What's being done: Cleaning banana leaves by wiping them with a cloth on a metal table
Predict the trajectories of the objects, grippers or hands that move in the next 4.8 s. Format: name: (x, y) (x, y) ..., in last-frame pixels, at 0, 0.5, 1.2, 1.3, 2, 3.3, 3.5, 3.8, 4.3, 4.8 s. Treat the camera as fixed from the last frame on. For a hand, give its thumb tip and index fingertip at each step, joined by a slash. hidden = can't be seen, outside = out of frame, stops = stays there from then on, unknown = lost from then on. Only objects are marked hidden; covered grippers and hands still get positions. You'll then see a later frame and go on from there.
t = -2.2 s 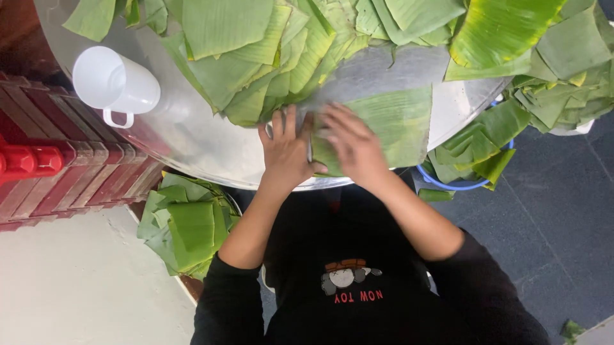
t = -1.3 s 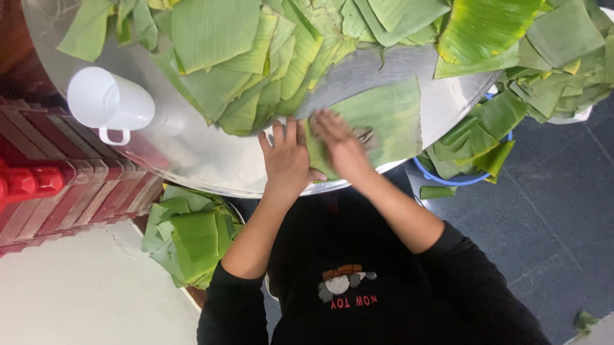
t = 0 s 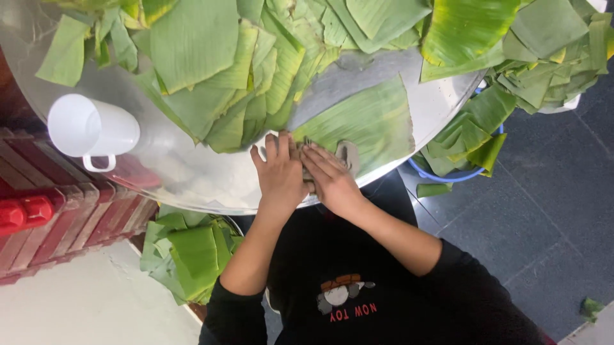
gray-brown wiping cloth: (341, 158) (413, 114) (453, 152) (449, 152) (339, 133) (341, 154) (344, 159) (397, 155) (401, 172) (405, 190)
long green banana leaf piece: (357, 129) (354, 135) (368, 157) (356, 145) (356, 127) (324, 135) (336, 132) (331, 137) (392, 91) (475, 27)
left hand: (312, 186)/(287, 137) (324, 194)/(312, 152) (321, 168)/(313, 170) (306, 145)/(295, 149) (301, 170)/(283, 144) (311, 190)/(283, 143) (309, 189)/(282, 145) (310, 190)/(286, 150) (273, 130)/(261, 114) (267, 86)/(263, 88)
right hand: (312, 168)/(299, 152) (417, 119)/(409, 108) (466, 139)/(470, 123) (458, 139)/(463, 123) (300, 158)/(284, 139) (356, 157)/(345, 161) (337, 153)/(325, 141) (388, 123)/(383, 125) unknown

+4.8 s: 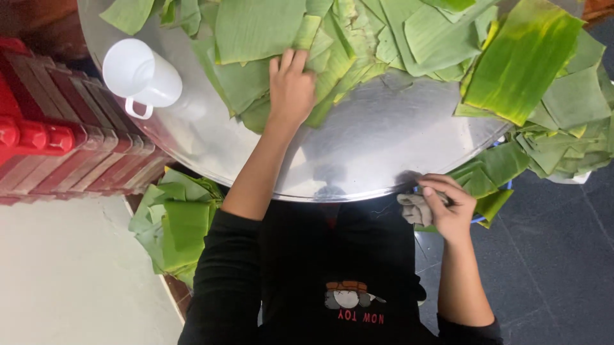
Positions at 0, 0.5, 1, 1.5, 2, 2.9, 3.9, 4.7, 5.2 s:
gray-brown wiping cloth: (416, 207) (433, 183) (390, 167) (365, 159) (363, 158) (370, 175) (325, 147) (375, 179) (407, 231)
yellow-green tapered banana leaf piece: hidden (354, 160) (352, 160) (345, 154) (345, 151) (354, 157) (358, 146) (350, 152) (394, 116)
left hand: (312, 81)/(309, 81) (372, 212)/(368, 201) (323, 170)/(332, 152) (344, 188)/(357, 183) (313, 150)/(316, 126) (321, 163)/(328, 143) (313, 160)/(292, 128) (315, 159)/(303, 142) (356, 110)/(357, 108)
right hand: (423, 187)/(418, 183) (467, 167)/(455, 162) (377, 171)/(389, 146) (364, 169)/(357, 154) (368, 169)/(360, 157) (370, 187)/(358, 174) (324, 160)/(320, 156) (373, 206)/(368, 203) (410, 230)/(410, 228)

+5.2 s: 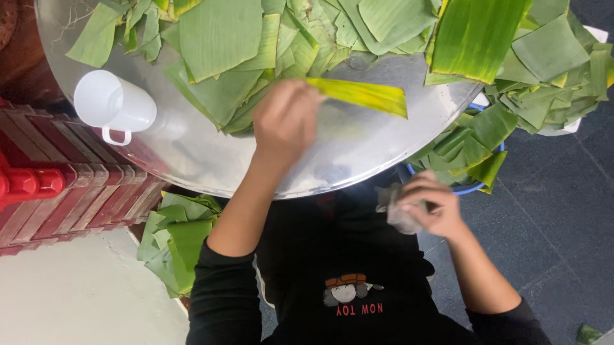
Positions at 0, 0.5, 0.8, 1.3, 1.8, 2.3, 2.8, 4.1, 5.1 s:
gray-brown wiping cloth: (400, 208) (322, 145) (344, 117) (352, 167) (404, 174) (396, 179) (567, 60) (328, 135) (353, 106)
yellow-green tapered banana leaf piece: (360, 96) (351, 127) (339, 147) (341, 129) (347, 139) (355, 135) (538, 11) (469, 13) (469, 13)
squarish green banana leaf piece: (221, 35) (221, 35) (221, 35) (221, 35) (221, 35) (221, 35) (221, 32) (344, 111) (334, 147)
left hand: (321, 97)/(323, 95) (311, 177)/(315, 170) (316, 181)/(313, 171) (319, 182)/(313, 169) (326, 193)/(319, 171) (352, 190)/(350, 172) (272, 85)/(257, 66) (314, 152)/(298, 129) (325, 178)/(287, 120)
right hand: (403, 206)/(403, 204) (316, 167)/(309, 159) (339, 131)/(331, 123) (358, 198)/(341, 189) (392, 161)/(396, 142) (388, 168)/(382, 166) (557, 18)/(562, 24) (328, 133)/(326, 123) (348, 133)/(335, 109)

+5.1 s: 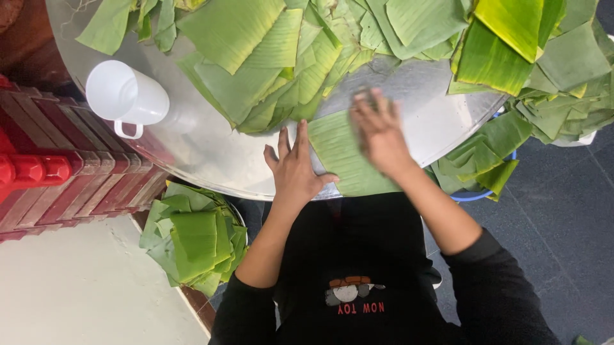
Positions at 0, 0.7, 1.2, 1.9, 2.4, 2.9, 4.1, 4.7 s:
gray-brown wiping cloth: (369, 110) (363, 96) (370, 90) (368, 120) (367, 115) (379, 122) (367, 175) (415, 152)
squarish green banana leaf piece: (350, 153) (347, 152) (345, 151) (356, 150) (355, 140) (356, 140) (364, 131) (362, 139)
left hand: (337, 183)/(301, 122) (336, 182)/(295, 120) (336, 183)/(293, 120) (341, 165)/(333, 144) (325, 163)/(330, 148) (325, 165)/(331, 150) (348, 185)/(329, 131) (343, 187)/(328, 132)
right hand: (362, 137)/(351, 112) (349, 118)/(347, 112) (361, 108)/(361, 105) (362, 105)/(364, 97) (363, 137)/(358, 126) (373, 139)/(377, 136) (357, 188)/(359, 181) (408, 148)/(411, 145)

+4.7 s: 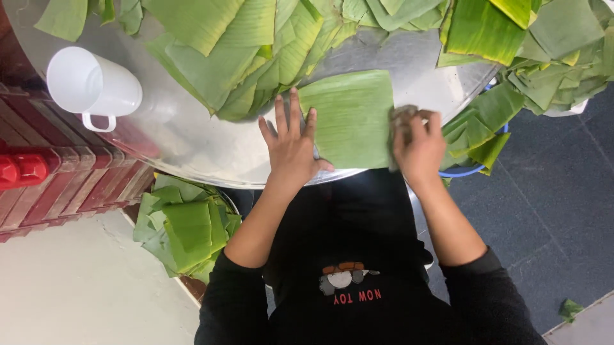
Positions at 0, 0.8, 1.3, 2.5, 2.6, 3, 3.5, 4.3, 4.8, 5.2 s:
gray-brown wiping cloth: (405, 129) (391, 57) (437, 195) (325, 123) (344, 118) (339, 61) (367, 113) (389, 114) (390, 107) outside
squarish green banana leaf piece: (347, 119) (349, 122) (353, 128) (346, 101) (346, 99) (333, 120) (333, 105) (338, 119) (340, 109) outside
left hand: (332, 170)/(313, 113) (335, 166)/(314, 109) (345, 174)/(344, 162) (318, 144)/(297, 114) (313, 148)/(296, 120) (315, 152)/(296, 116) (318, 165)/(294, 113) (321, 167)/(299, 117) (283, 92)/(275, 80) (261, 65)/(258, 48)
right hand: (398, 126)/(401, 123) (386, 46)/(394, 36) (474, 153)/(456, 163) (326, 121)/(319, 105) (304, 125)/(295, 109) (325, 61)/(320, 49) (343, 136)/(336, 128) (358, 80)/(363, 76) (360, 68)/(360, 65) outside

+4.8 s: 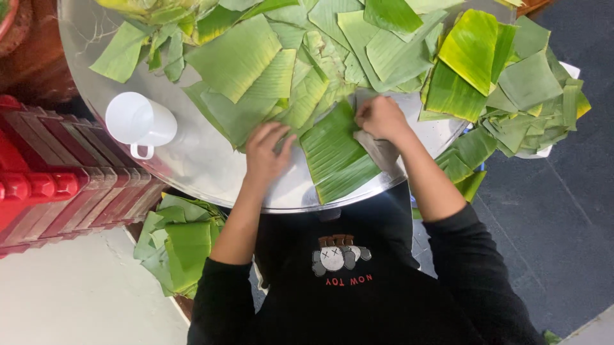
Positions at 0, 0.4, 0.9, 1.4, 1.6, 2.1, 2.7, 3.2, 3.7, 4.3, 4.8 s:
gray-brown wiping cloth: (380, 151) (499, 80) (501, 87) (348, 160) (348, 160) (348, 160) (348, 160) (348, 160) (348, 160) (344, 157) (362, 155)
squarish green banana leaf piece: (341, 151) (456, 62) (467, 64) (467, 64) (464, 62) (481, 55) (463, 152) (444, 171) stops
small ribbed banana leaf piece: (273, 76) (273, 76) (273, 76) (273, 76) (273, 76) (273, 76) (273, 76) (273, 76) (270, 64) (288, 73) (348, 139)
left hand: (296, 137)/(290, 128) (279, 114)/(277, 102) (264, 106)/(265, 108) (290, 104)/(282, 92) (287, 121)/(279, 106) (286, 122)/(280, 112) (286, 118)/(280, 112) (279, 107)/(271, 98) (278, 96)/(272, 79) (303, 91)/(304, 88) (317, 171)/(314, 160)
right hand: (357, 120)/(357, 117) (506, 47)/(505, 46) (525, 50)/(521, 48) (395, 118)/(405, 108) (475, 70)/(509, 76) (485, 86)/(506, 83) (465, 169)/(482, 180) (431, 248)/(421, 248) (399, 246)/(388, 231) (355, 155)/(353, 145) (360, 165)/(360, 147)

